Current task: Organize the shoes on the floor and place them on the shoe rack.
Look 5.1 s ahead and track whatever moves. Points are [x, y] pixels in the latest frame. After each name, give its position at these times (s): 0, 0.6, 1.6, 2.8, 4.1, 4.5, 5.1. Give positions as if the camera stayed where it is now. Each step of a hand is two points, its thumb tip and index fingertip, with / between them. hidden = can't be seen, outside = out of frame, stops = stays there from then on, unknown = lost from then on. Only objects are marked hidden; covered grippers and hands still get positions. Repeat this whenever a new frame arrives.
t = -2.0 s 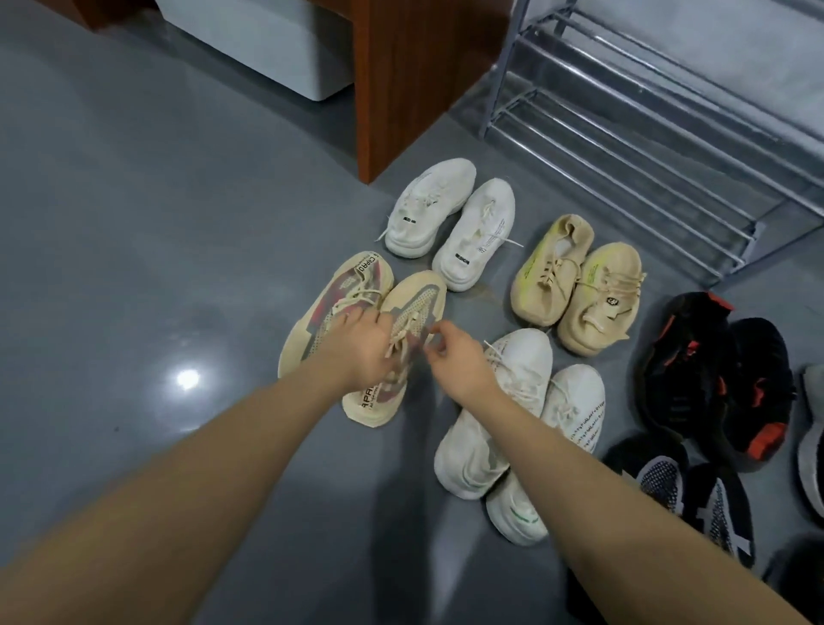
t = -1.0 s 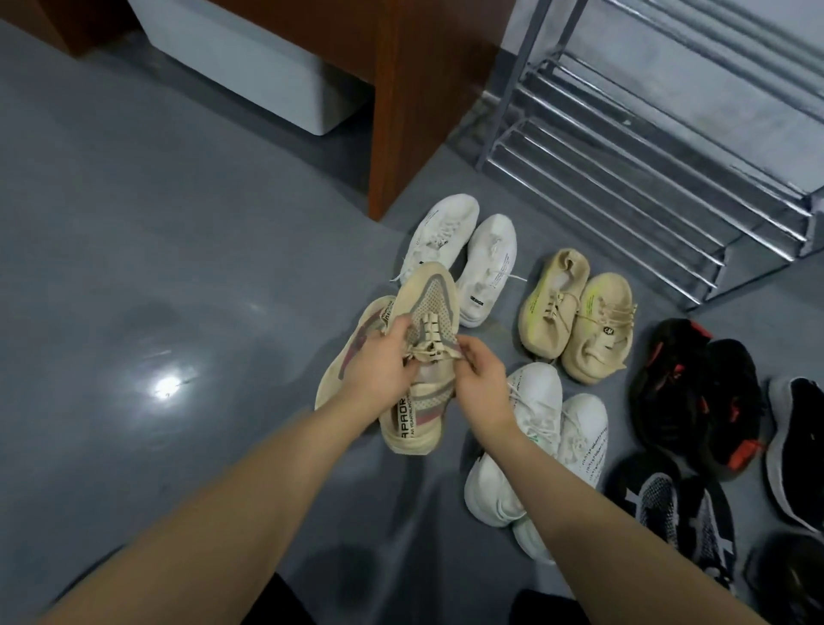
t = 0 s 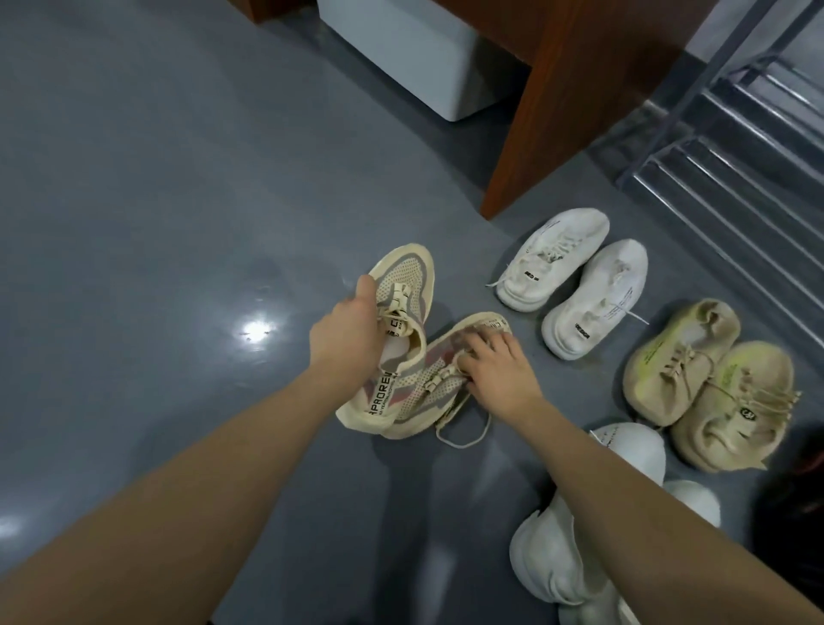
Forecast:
beige mesh sneaker with grey and pink trim: [390, 338] [437, 334] [448, 362] [473, 380] [595, 329] stops
beige mesh sneaker with grey and pink trim: [440, 376] [524, 387] [495, 406] [492, 423] [558, 418] stops
pale yellow knit sneaker with round logo: [736, 407] [736, 407] [736, 407] [736, 407] [738, 404] [768, 402] [776, 320]
pale yellow knit sneaker: [680, 361] [680, 361] [680, 361] [680, 361] [697, 361] [700, 362] [700, 372]
left hand: [371, 311]/[364, 302] [429, 307]/[419, 285] [420, 345]/[445, 323] [505, 320]/[501, 300] [671, 389]/[679, 372] [685, 376]/[687, 361] [771, 306]/[712, 317]
right hand: [482, 406]/[473, 384] [538, 367]/[538, 360] [487, 397]/[481, 377] [567, 340]/[568, 340] [697, 401]/[730, 402] [750, 394]/[756, 399] [754, 352]/[764, 347]

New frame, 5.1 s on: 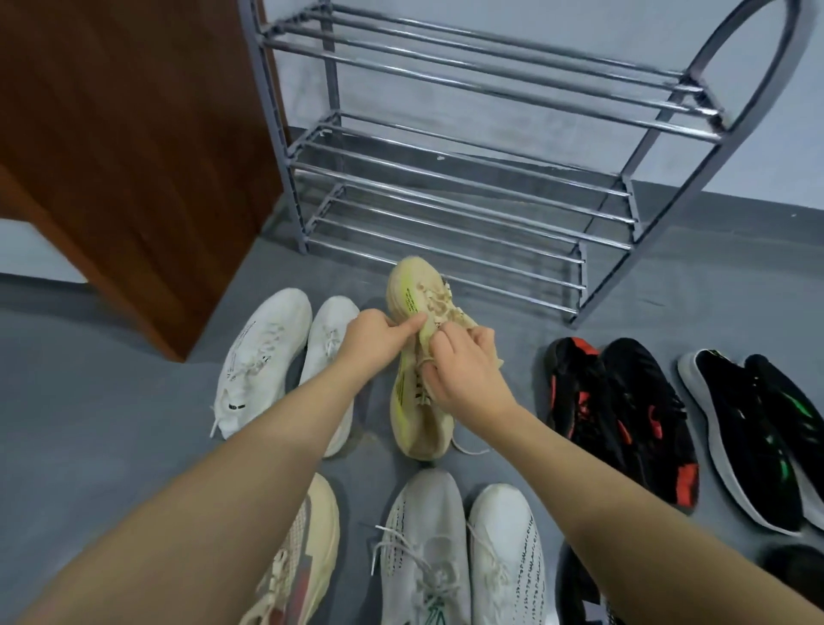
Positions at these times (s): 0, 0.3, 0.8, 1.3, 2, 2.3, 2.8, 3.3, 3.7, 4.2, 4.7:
pale yellow knit sneaker with round logo: [435, 322] [404, 341] [365, 373] [368, 377] [364, 369] [386, 353] [413, 345] [413, 379] [413, 384] [435, 381] [435, 385]
pale yellow knit sneaker: [420, 402] [420, 402] [426, 383] [425, 383] [445, 391] [491, 376] [480, 376] [468, 393] [469, 394] [492, 392] [492, 396]
left hand: [425, 312]/[401, 344] [381, 345]/[376, 352] [332, 362]/[329, 348] [344, 375]/[337, 338] [337, 367]/[331, 336] [356, 347]/[355, 321] [385, 336]/[380, 315] [386, 382]/[382, 362] [400, 401]/[388, 374] [414, 393]/[413, 360] [436, 390]/[439, 352]
right hand: [438, 358]/[437, 353] [417, 369]/[415, 369] [427, 386]/[457, 383] [419, 382]/[449, 383] [475, 386]/[473, 381] [497, 371]/[490, 357] [518, 353]/[504, 341] [478, 378]/[472, 370] [492, 405]/[485, 384] [521, 404]/[510, 380] [512, 390]/[506, 373]

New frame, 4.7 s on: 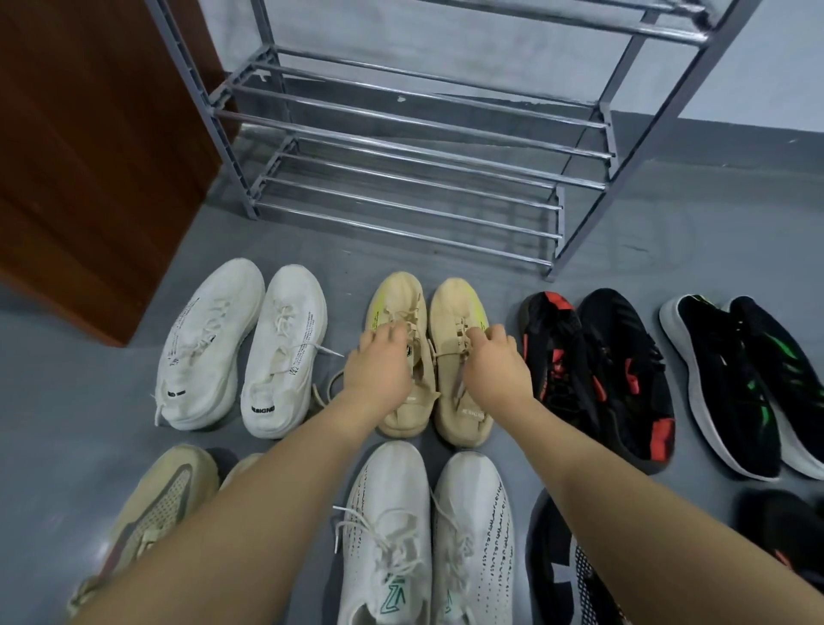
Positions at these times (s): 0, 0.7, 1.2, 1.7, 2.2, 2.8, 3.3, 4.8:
pale yellow knit sneaker: [461, 361] [465, 345] stops
black sneaker with red tabs: [627, 376] [627, 376] [627, 376] [627, 376] [627, 376] [627, 376] [622, 376] [511, 356]
black sneaker with red tabs: [556, 363] [556, 363] [556, 363] [556, 363] [556, 363] [556, 363] [556, 363] [557, 380]
left hand: [397, 360]/[400, 318] [444, 234]/[431, 237] unknown
right hand: [479, 354]/[474, 336] [644, 276]/[599, 279] unknown

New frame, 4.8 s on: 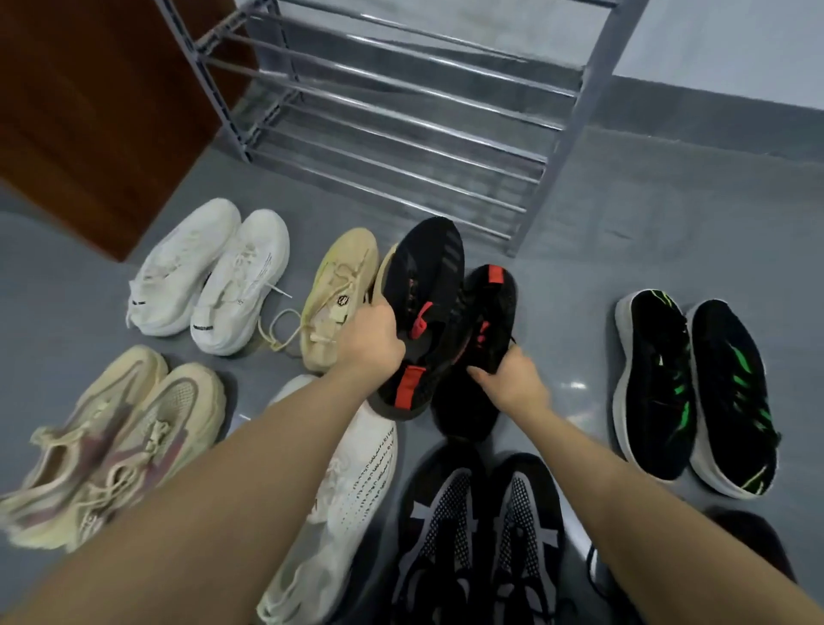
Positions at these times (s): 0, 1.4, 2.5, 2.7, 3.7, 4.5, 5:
black sneaker with red tabs: [420, 317] [516, 304] [483, 342] [487, 343] stops
black sneaker with red tabs: [476, 350] [616, 346] [558, 358] [569, 355] [664, 383] stops
black sneaker with green stripes and white sole: [654, 384] [654, 384] [654, 384] [654, 384] [648, 383] [634, 384] [609, 339]
left hand: [385, 332]/[382, 318] [467, 296]/[473, 278] [450, 345]/[448, 332] [454, 351]/[453, 339] [643, 381]/[653, 355] [637, 364]/[642, 360] [623, 373]/[638, 349]
right hand: [471, 366]/[503, 353] [634, 319]/[596, 313] [567, 383]/[566, 343] [579, 381]/[580, 332] [699, 406]/[719, 389] [655, 420]/[667, 389] [677, 374]/[667, 359]

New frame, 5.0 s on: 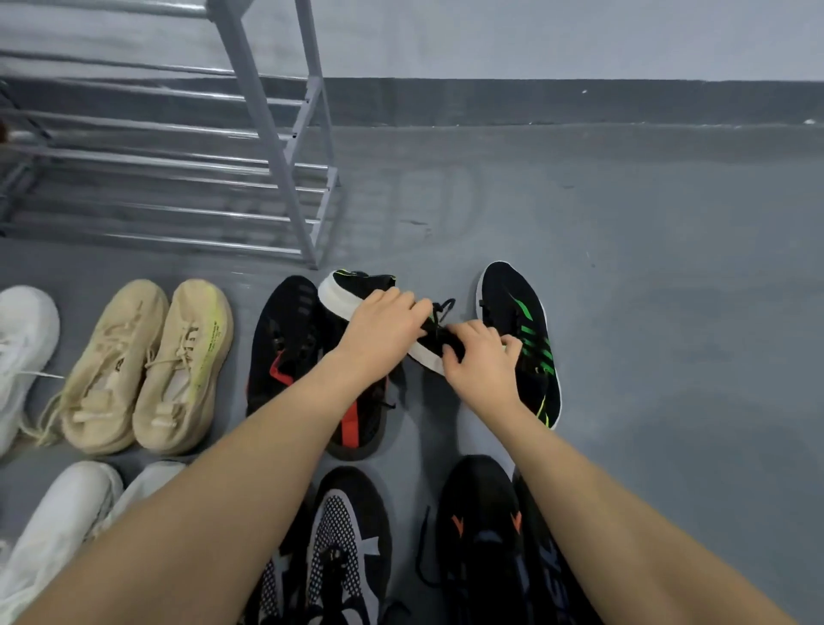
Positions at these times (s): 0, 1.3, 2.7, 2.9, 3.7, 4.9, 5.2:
black sneaker with green stripes and white sole: [397, 325] [468, 346] [447, 347] [449, 349] [439, 331] stops
white sneaker with black label: [21, 354] [21, 354] [21, 354] [21, 354] [21, 354] [21, 354] [18, 375]
left hand: [408, 355]/[406, 330] [488, 361]/[468, 357] [459, 396]/[459, 386] [466, 394]/[464, 378] [351, 334]/[345, 324] outside outside
right hand: [448, 342]/[444, 329] [499, 370]/[496, 349] [473, 362]/[471, 363] [481, 364]/[476, 360] [400, 323]/[393, 310] outside outside

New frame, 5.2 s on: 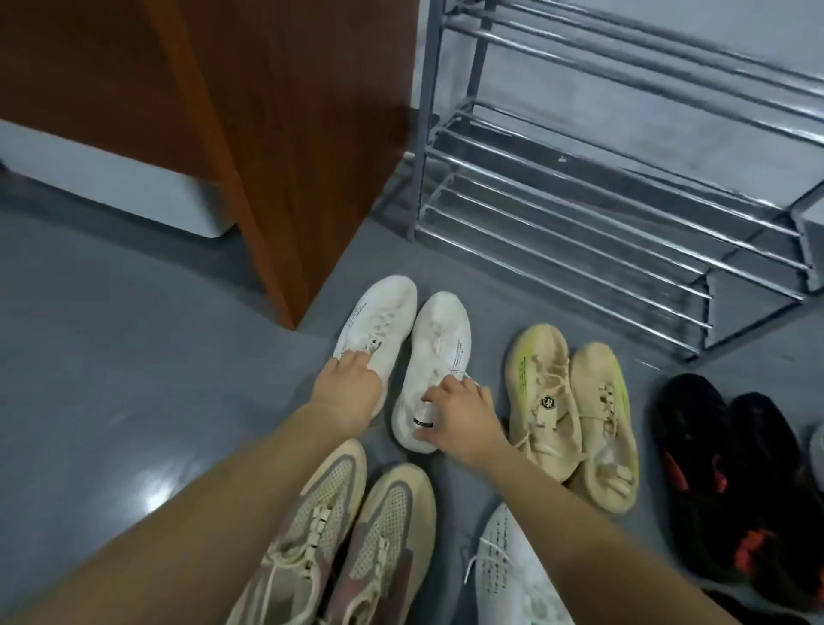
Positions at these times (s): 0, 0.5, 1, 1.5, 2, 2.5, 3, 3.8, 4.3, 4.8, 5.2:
white sneaker with black label: [373, 343] [364, 351] [367, 357] [372, 359] [446, 317] [478, 239] [529, 231] [523, 189] [462, 165] stops
white sneaker with black label: [433, 370] [433, 371] [434, 377] [435, 373] [500, 334] [526, 299] [548, 286] [534, 261] [503, 221] stops
left hand: [358, 398]/[366, 374] [362, 393]/[380, 369] [355, 413]/[381, 384] [353, 414]/[385, 381] [420, 363]/[449, 338] [444, 303]/[478, 284] [485, 299]/[511, 266] [479, 255]/[506, 233] [441, 225]/[465, 209] [444, 217]/[467, 200] [447, 219]/[470, 188]
right hand: [414, 426]/[422, 391] [421, 428]/[423, 416] [420, 426]/[424, 406] [428, 441]/[425, 421] [506, 402]/[498, 388] [541, 342]/[536, 326] [571, 328]/[570, 311] [549, 282]/[543, 274] [501, 243]/[494, 225] [496, 241]/[488, 228] [494, 243]/[496, 213]

